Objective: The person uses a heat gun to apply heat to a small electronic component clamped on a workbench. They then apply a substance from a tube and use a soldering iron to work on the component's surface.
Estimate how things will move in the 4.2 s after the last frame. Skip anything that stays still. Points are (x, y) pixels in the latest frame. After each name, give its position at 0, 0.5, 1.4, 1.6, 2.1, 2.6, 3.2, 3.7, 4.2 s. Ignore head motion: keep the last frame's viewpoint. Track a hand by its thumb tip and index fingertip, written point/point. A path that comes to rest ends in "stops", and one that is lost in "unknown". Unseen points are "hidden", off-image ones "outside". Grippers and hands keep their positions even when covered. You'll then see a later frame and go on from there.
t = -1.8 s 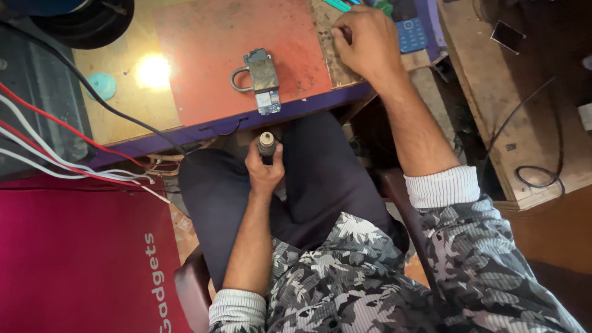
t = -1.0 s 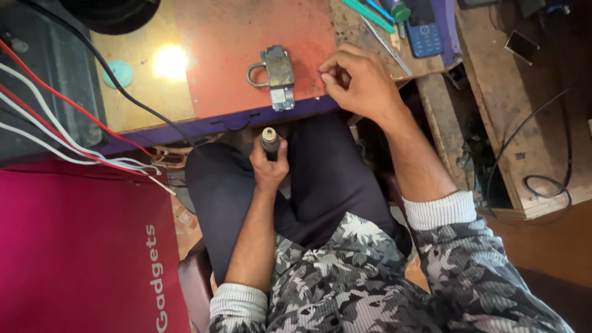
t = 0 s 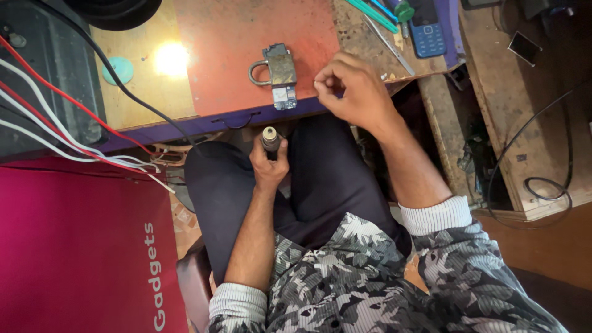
black heat gun with metal nozzle: (271, 142) (268, 141) (270, 141) (269, 141) (269, 141) (273, 141) (282, 141) (281, 136) (280, 133)
long metal tweezers: (391, 47) (391, 47) (391, 47) (391, 47) (391, 47) (391, 47) (394, 47) (396, 43) (330, 109)
right hand: (315, 86)/(319, 82) (295, 112)/(297, 105) (293, 115)/(298, 105) (292, 115)/(298, 105) (293, 116)/(298, 105) (336, 73)/(339, 66) (399, 51)/(407, 48) (384, 45)/(388, 40) (321, 103)/(326, 93)

